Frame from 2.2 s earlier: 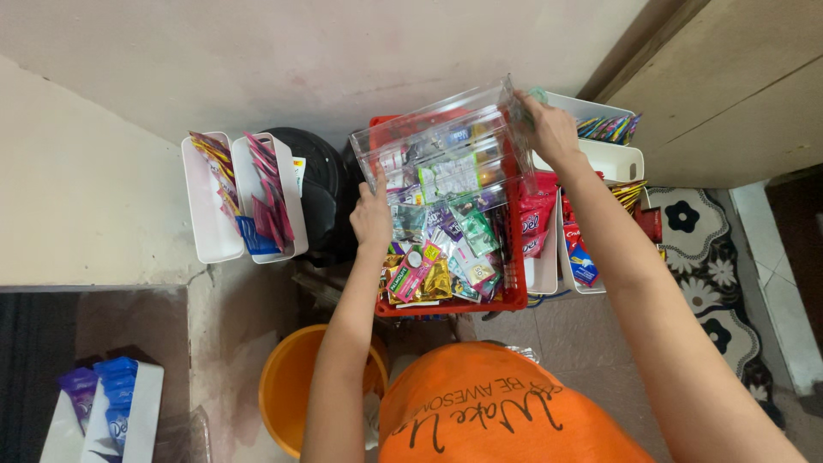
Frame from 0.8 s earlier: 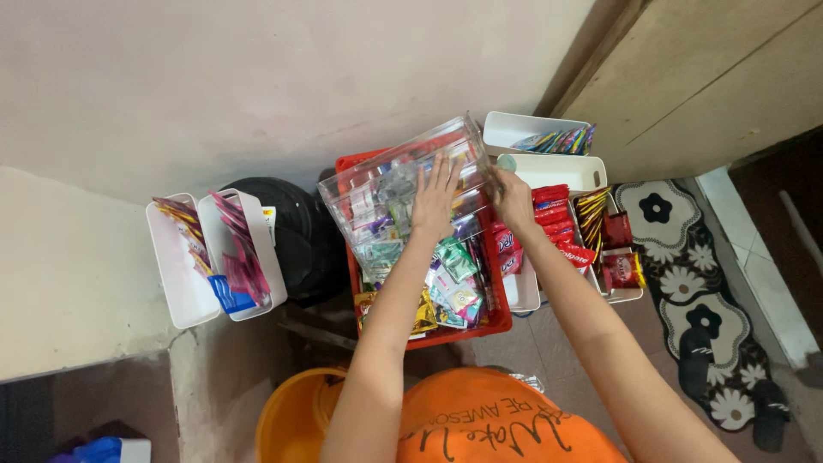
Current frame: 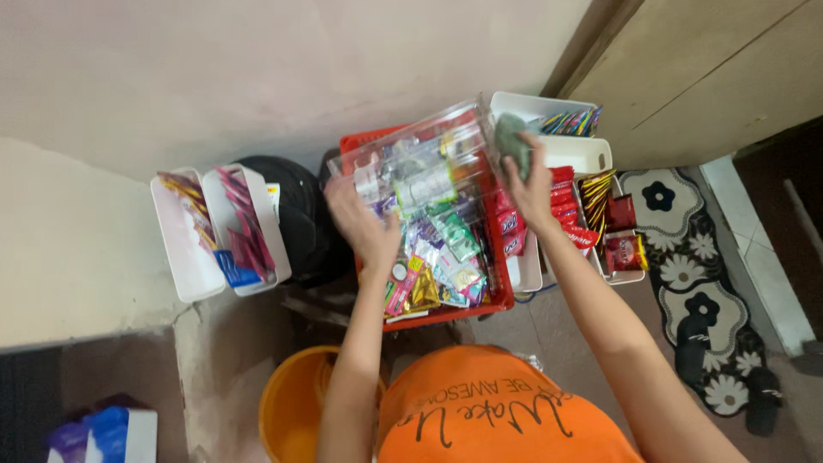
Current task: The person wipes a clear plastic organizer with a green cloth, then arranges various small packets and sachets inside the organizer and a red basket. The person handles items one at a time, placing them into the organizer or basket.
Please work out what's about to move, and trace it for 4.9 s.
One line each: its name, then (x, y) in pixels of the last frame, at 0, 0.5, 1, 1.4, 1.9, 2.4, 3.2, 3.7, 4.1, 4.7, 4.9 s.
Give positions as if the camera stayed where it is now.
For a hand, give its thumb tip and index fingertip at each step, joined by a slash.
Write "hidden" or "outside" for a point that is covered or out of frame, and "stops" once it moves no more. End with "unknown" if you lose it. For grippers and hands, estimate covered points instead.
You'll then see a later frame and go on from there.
clear plastic organizer: (418, 167) (407, 198) (407, 198) (407, 198) (417, 183) (450, 196) (618, 203) (610, 210) (617, 219) (541, 171) (498, 184)
green cloth: (513, 141) (372, 234) (369, 290) (200, 244) (205, 234) stops
left hand: (388, 214)/(347, 184) (372, 265)/(333, 224) (337, 301)/(331, 284) (184, 270)/(129, 280) (334, 289)/(327, 271) (387, 261)/(370, 240) (532, 233)/(513, 192) (522, 236)/(511, 196) (526, 235)/(520, 190) (449, 215)/(428, 177) (422, 231)/(402, 196)
right hand: (507, 160)/(521, 135) (366, 250)/(360, 228) (349, 319)/(343, 273) (412, 272)/(408, 264) (448, 207)/(440, 204) (499, 238)/(496, 226) (622, 262)/(623, 250) (591, 267)/(613, 266) (595, 262)/(619, 252) (583, 246)/(582, 237) (525, 240)/(527, 238)

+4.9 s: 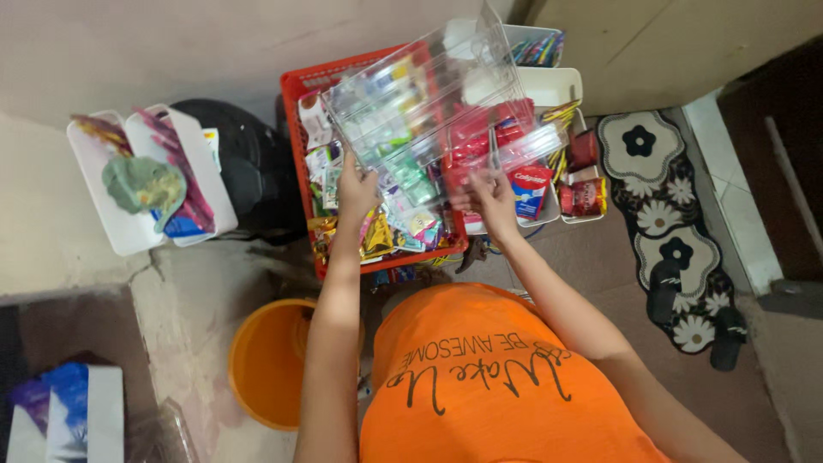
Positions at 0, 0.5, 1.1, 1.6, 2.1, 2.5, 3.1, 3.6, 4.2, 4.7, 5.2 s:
clear plastic organizer: (437, 116) (407, 130) (400, 122) (404, 122) (399, 129) (390, 129) (390, 128) (401, 136) (401, 140) (399, 145) (393, 151)
left hand: (373, 174)/(349, 138) (355, 186)/(325, 151) (349, 188)/(329, 155) (349, 188)/(328, 159) (357, 195)/(360, 193) (349, 201)/(356, 199) (350, 202)/(358, 200) (365, 218)/(345, 197) (361, 216)/(347, 196) (355, 218)/(353, 210) (342, 218)/(321, 200)
right hand: (475, 178)/(479, 176) (441, 181)/(444, 179) (436, 180)/(439, 178) (434, 179)/(439, 179) (441, 180)/(440, 185) (429, 187)/(435, 188) (427, 188)/(431, 189) (423, 187)/(427, 190) (396, 208)/(400, 211) (497, 167)/(494, 169) (489, 175)/(490, 183)

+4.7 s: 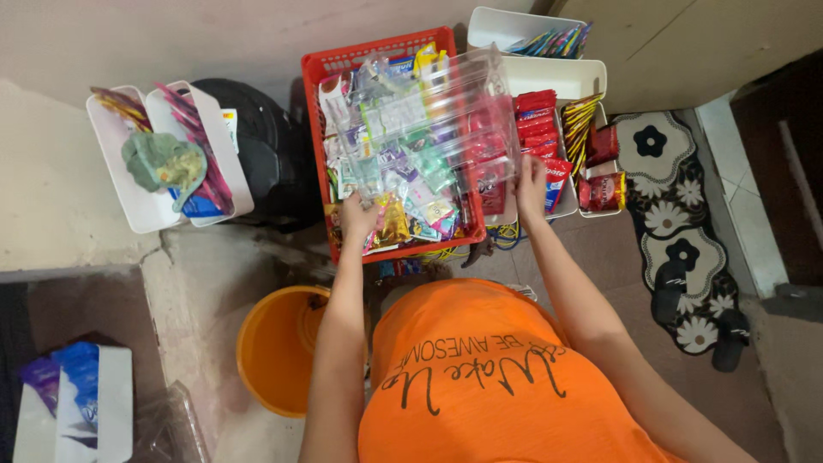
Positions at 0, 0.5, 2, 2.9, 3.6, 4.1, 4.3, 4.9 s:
clear plastic organizer: (431, 131) (425, 136) (424, 137) (398, 69) (406, 76) (387, 70) stops
left hand: (378, 204)/(376, 196) (368, 203)/(347, 183) (412, 178)/(409, 157) (324, 110)/(315, 91) (318, 67)/(310, 49) (316, 132)/(310, 115) (355, 213)/(351, 176) (219, 205)/(181, 189)
right hand: (528, 159)/(523, 161) (519, 167)/(519, 175) (503, 180)/(509, 182) (483, 115)/(486, 103) (441, 156)/(472, 120) (405, 218)/(408, 202) (387, 241)/(376, 208) (369, 227)/(377, 223)

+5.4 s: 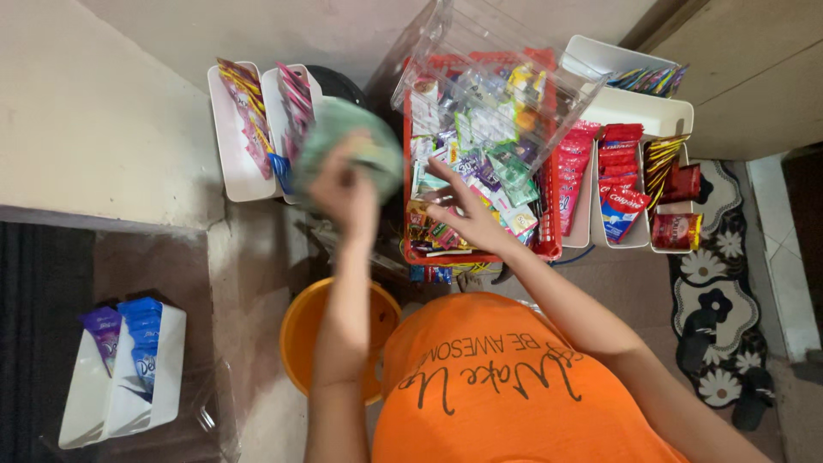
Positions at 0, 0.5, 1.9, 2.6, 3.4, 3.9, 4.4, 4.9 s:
green cloth: (347, 148) (473, 154) (588, 181) stops
pink Palmolive sachet: hidden hidden (405, 203) (447, 221) (447, 221) (447, 236) stops
left hand: (355, 158)/(360, 139) (460, 193)/(456, 172) (392, 203)/(394, 199) (432, 240)/(425, 222) (427, 237)/(428, 221) (425, 241)/(430, 229) (445, 193)/(439, 160) (438, 197)/(443, 190)
right hand: (434, 210)/(432, 174) (491, 150)/(478, 157) (480, 233)/(480, 217) (494, 196)/(498, 195) (523, 163)/(539, 159) (480, 212)/(457, 195) (505, 228)/(505, 194) (497, 208)/(488, 205)

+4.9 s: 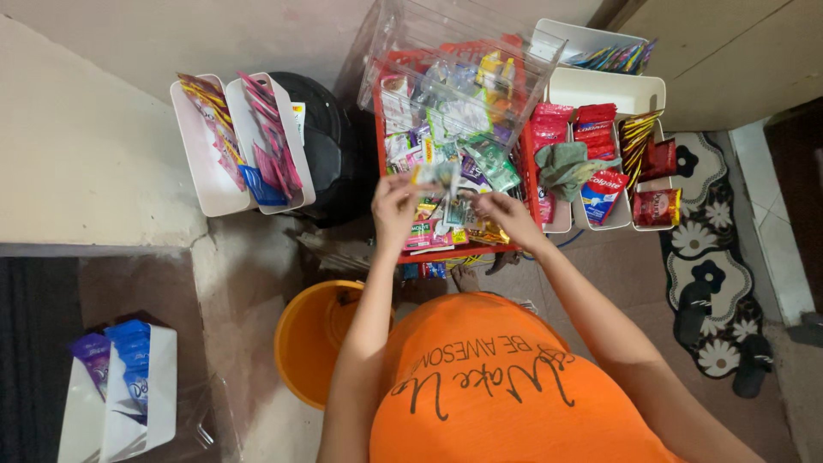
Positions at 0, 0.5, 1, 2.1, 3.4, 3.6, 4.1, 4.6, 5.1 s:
white and teal sachet with yellow strip: (435, 177) (411, 205) (401, 215) (400, 216) (404, 215) (381, 212) (382, 214) (392, 214) (400, 218)
white sachet with pink stripe: (454, 206) (446, 205) (446, 205) (446, 205) (438, 225) stops
purple sachet: (472, 171) (472, 171) (472, 171) (472, 171) (472, 171) (472, 171) (478, 184) (483, 195) (486, 203)
left hand: (418, 196)/(422, 188) (399, 217)/(401, 201) (388, 213)/(388, 200) (391, 224)/(384, 213) (394, 218)/(390, 208) (370, 219)/(363, 208) (372, 219)/(365, 210) (383, 217)/(376, 207) (391, 220)/(384, 210)
right hand: (479, 202)/(470, 200) (471, 205)/(473, 180) (476, 216)/(490, 200) (423, 188)/(429, 162) (433, 206)/(435, 192) (450, 228)/(445, 199) (474, 213)/(475, 180) (477, 196)/(471, 188) (482, 204)/(480, 198)

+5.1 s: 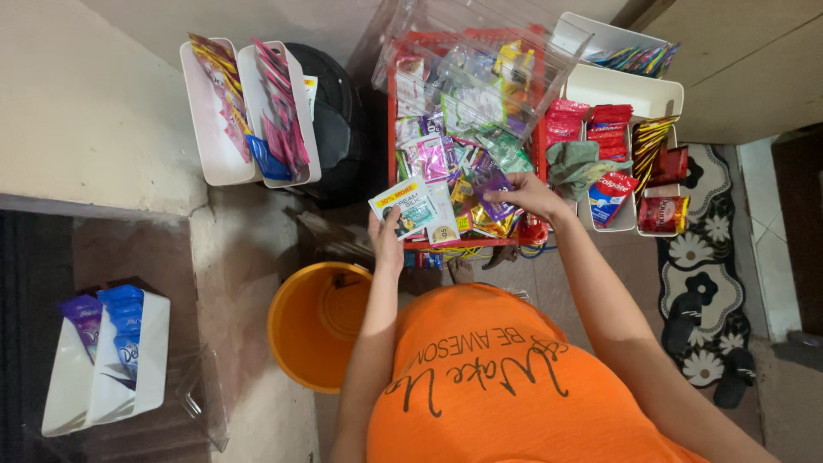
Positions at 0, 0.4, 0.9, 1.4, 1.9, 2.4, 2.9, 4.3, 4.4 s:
white and teal sachet with yellow strip: (404, 207) (396, 207) (394, 207) (410, 205) (409, 203) (435, 210) stops
purple sachet: (495, 197) (489, 214) (489, 214) (477, 207) (513, 218) (479, 191) (492, 178) (425, 240) (424, 239)
purple sachet: hidden hidden (460, 161) (479, 169) (489, 198) hidden hidden hidden hidden
green sachet: (505, 150) (505, 150) (505, 150) (505, 150) (505, 150) (505, 150) hidden (454, 174) (454, 179)
left hand: (395, 208)/(389, 198) (387, 210)/(379, 200) (385, 210)/(379, 201) (401, 207)/(393, 197) (398, 205)/(392, 195) (429, 219)/(401, 189) (470, 218)/(467, 201) (422, 226)/(419, 217) (421, 226)/(418, 216)
right hand: (489, 198)/(487, 192) (465, 179)/(463, 168) (470, 166)/(478, 165) (483, 196)/(478, 181) (508, 177)/(509, 161) (485, 222)/(492, 179) (488, 206)/(502, 168) (457, 214)/(447, 191) (459, 218)/(453, 199)

